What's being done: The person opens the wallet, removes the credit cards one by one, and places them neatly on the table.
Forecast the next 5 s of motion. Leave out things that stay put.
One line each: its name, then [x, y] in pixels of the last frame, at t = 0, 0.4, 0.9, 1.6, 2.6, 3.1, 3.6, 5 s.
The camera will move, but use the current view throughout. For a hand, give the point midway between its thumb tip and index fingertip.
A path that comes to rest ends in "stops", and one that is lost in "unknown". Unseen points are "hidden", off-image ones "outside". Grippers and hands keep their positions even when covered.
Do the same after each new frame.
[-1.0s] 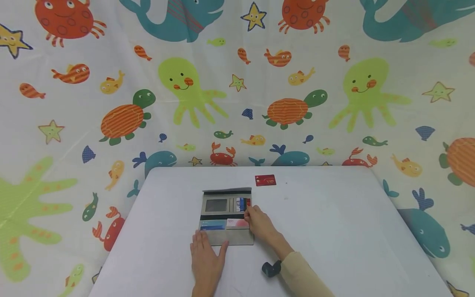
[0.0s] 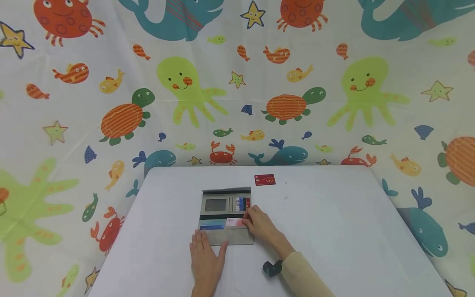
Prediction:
pink and white card: [236, 223] [236, 222] [239, 217] [244, 212] [267, 193] stops
right hand: [239, 222] [239, 221] [241, 214] [244, 213] [271, 193] stops

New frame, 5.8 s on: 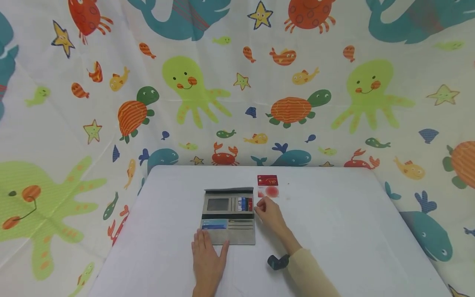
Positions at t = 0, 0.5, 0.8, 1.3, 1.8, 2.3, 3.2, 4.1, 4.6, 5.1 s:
right hand: [253, 208] [244, 221] [243, 220] [242, 221] [241, 221] [242, 221] [242, 219] [243, 215] [242, 218] [244, 212]

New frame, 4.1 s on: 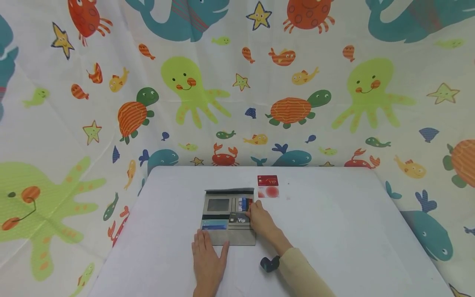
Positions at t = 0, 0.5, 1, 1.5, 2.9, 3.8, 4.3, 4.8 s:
black VIP card: [240, 219] [240, 218] [241, 213] [243, 211] [251, 206] [269, 206] stops
right hand: [243, 216] [243, 219] [245, 213] [245, 212] [253, 204] [273, 203] stops

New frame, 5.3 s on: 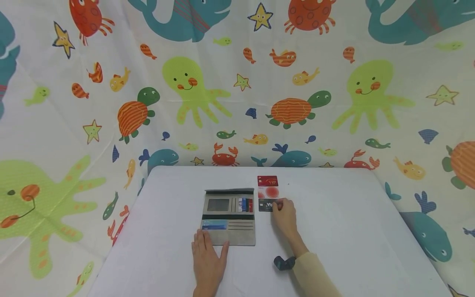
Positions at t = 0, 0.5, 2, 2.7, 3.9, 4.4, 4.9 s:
right hand: [271, 205] [251, 208] [216, 229] stops

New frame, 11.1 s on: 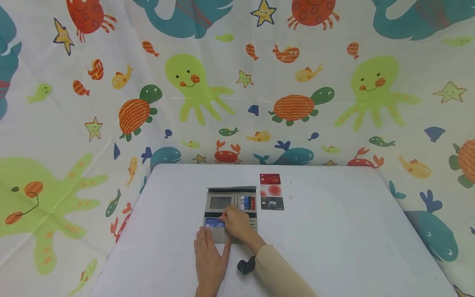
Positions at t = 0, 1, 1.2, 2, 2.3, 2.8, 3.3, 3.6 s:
dark blue VIP card: [215, 223] [218, 219] [217, 219] [229, 215] [237, 213] [251, 214] [255, 213] [257, 212]
right hand: [217, 220] [219, 216] [219, 217] [232, 214] [239, 215] [251, 213] [258, 213] [259, 211]

